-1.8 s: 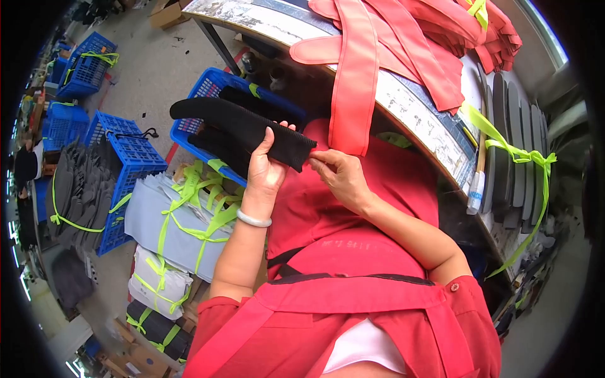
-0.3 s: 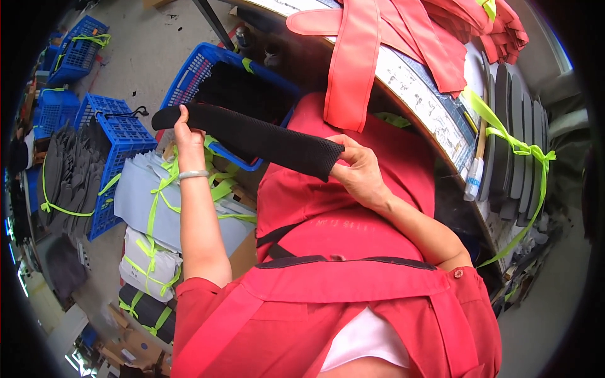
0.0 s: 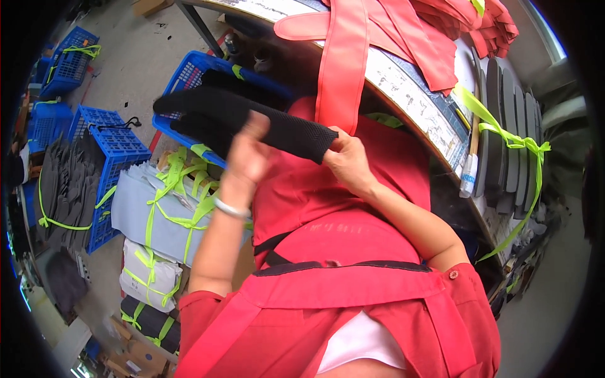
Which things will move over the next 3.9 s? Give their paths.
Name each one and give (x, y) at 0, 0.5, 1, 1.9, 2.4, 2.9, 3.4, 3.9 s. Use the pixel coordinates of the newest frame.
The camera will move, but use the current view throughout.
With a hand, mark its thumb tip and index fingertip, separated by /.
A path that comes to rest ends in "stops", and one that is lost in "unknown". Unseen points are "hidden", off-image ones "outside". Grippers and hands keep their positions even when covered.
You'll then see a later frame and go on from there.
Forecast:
black padded shoulder strap: (244, 115) (232, 105) (249, 92) hidden hidden hidden hidden hidden
red and black fabric strap sleeve: (344, 55) (344, 55) (344, 55) (344, 55) (332, 67) (351, 122) stops
gray foam strip: hidden hidden hidden hidden hidden (485, 132) (485, 132) (493, 165)
left hand: (257, 115)/(268, 111) (296, 153)/(296, 141) (277, 150)/(282, 143) (242, 167)/(241, 166) (311, 78)/(329, 81) (330, 43)/(337, 42) (332, 33)/(339, 36) (329, 34)/(337, 39)
right hand: (316, 146)/(312, 142) (298, 141)/(307, 145) (287, 147)/(291, 143) (305, 146)/(304, 141) (356, 128)/(352, 133) (473, 189)/(484, 179) (536, 257)/(542, 255) (493, 215)/(495, 207)

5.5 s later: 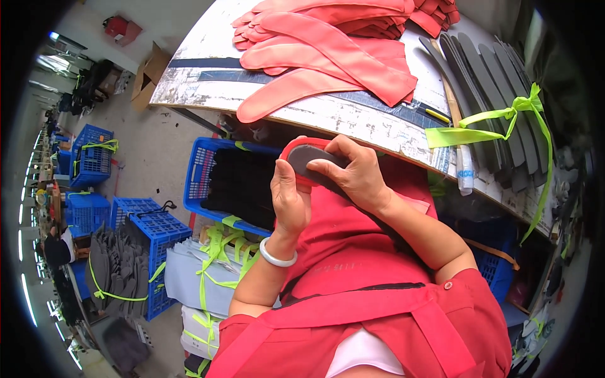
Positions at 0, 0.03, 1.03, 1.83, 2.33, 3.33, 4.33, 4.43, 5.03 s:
red and black fabric strap sleeve: (301, 144) (301, 144) (358, 162) (332, 162) (299, 144) (284, 160) (278, 156) (273, 156) (266, 153)
gray foam strip: (352, 197) (352, 197) (368, 217) (374, 219) (364, 218) (389, 234) (370, 224) (372, 225) (360, 216)
left hand: (271, 163)/(302, 145) (272, 163)/(302, 144) (311, 181)/(316, 180) (316, 177)/(316, 173) (276, 184)/(284, 151) (296, 147)/(307, 144) (302, 153)/(311, 149) (298, 151)/(309, 149) (294, 152)/(311, 147)
right hand: (312, 165)/(326, 156) (312, 165)/(326, 156) (312, 194)/(316, 189) (327, 185)/(328, 185) (311, 168)/(304, 157) (329, 200)/(312, 171) (325, 195)/(309, 173) (328, 199)/(312, 177) (325, 195)/(307, 172)

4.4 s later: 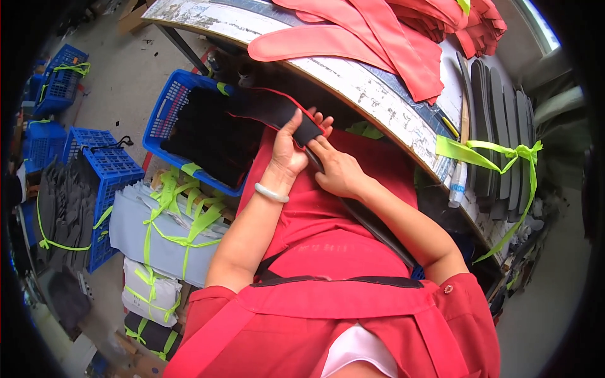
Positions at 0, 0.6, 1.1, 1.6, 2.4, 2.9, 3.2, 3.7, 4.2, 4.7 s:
red and black fabric strap sleeve: (269, 108) (262, 102) (260, 98) (264, 100) (270, 104) (270, 105) (276, 102) (276, 101) (281, 102) (283, 104)
gray foam strip: (357, 210) (346, 197) (318, 169) (341, 183) (315, 166) (336, 186) (309, 154) (311, 160) (309, 157) (314, 156)
right hand: (320, 171)/(307, 143) (317, 166)/(302, 136) (319, 171)/(307, 142) (312, 156)/(301, 140) (321, 173)/(307, 144) (311, 161)/(307, 147) (317, 163)/(305, 138) (321, 174)/(307, 147) (317, 167)/(309, 148) (322, 165)/(309, 144)

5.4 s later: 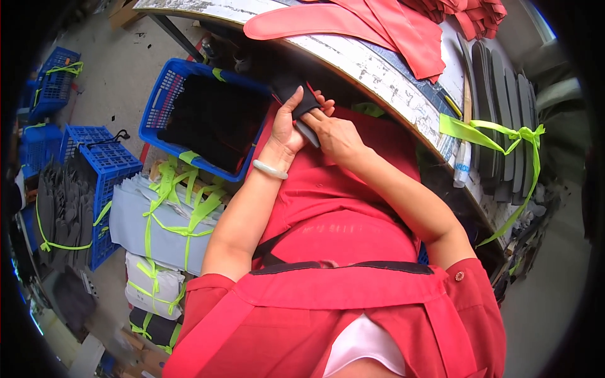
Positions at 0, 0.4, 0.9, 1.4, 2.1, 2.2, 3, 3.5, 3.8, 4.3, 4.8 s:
red and black fabric strap sleeve: (285, 85) (283, 85) (276, 88) (221, 73) (348, 58) (312, 64) (320, 50) (220, 109) (218, 94) (190, 102) (218, 98)
left hand: (304, 90)/(317, 94) (301, 94)/(306, 93) (295, 91)/(306, 91) (268, 124)/(279, 120) (335, 165)/(328, 196) (304, 175)/(303, 207) (313, 137)/(323, 133) (265, 109)/(282, 112) (266, 109)/(277, 111) (246, 120)/(246, 115) (292, 153)/(288, 132)
right hand: (323, 138)/(306, 119) (314, 135)/(305, 125) (322, 140)/(307, 128) (309, 144)/(301, 125) (320, 64)/(305, 67) (292, 72)/(281, 70) (307, 55)/(293, 63) (305, 135)/(311, 125) (294, 152)/(289, 133) (301, 135)/(300, 149) (287, 140)/(300, 141)

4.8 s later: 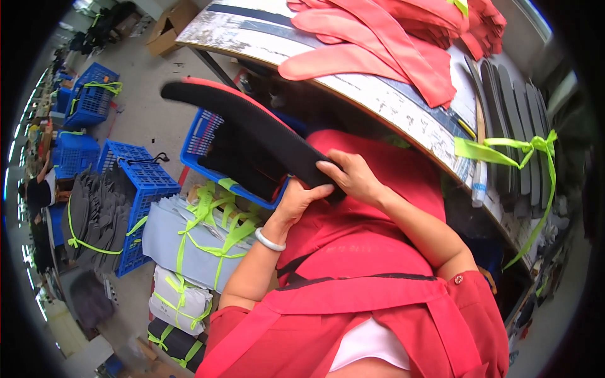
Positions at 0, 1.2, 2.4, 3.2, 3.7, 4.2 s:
red and black fabric strap sleeve: (263, 128) (278, 161) (371, 182) (387, 196) (392, 197) (359, 203)
left hand: (325, 178)/(323, 160) (231, 122)/(235, 120) (339, 160)/(338, 153) (342, 170)/(345, 171) (334, 164)/(337, 163) (275, 140)/(282, 129)
right hand: (321, 166)/(332, 168) (344, 191)/(348, 191) (344, 147)/(349, 151) (338, 153)/(343, 163) (339, 157)/(340, 162) (356, 169)/(350, 172)

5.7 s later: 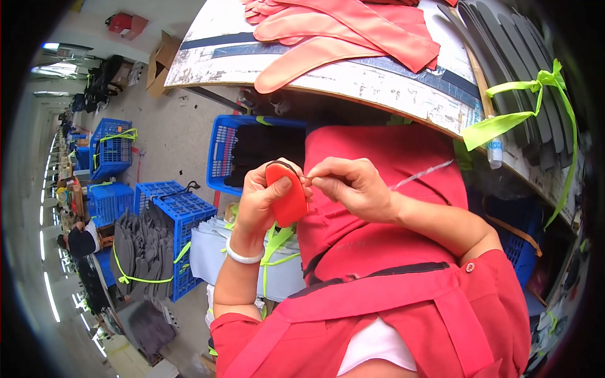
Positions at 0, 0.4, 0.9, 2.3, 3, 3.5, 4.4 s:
red and black fabric strap sleeve: (286, 197) (285, 195) (296, 194) (308, 231) (312, 224) (323, 218) (315, 226)
needle with white thread: (310, 178) (310, 166) (318, 177) (347, 176) (338, 186) (344, 194) (348, 188)
left hand: (287, 179)/(297, 172) (277, 173)/(291, 159) (310, 189)/(315, 173) (325, 185)/(331, 175) (326, 195)/(331, 188) (337, 205)/(341, 199) (335, 202)/(340, 194)
right hand: (317, 182)/(308, 182) (323, 169)/(317, 168) (330, 183)/(327, 175) (351, 175)/(348, 172) (346, 191)/(350, 190) (357, 198)/(357, 193) (356, 190)/(360, 195)

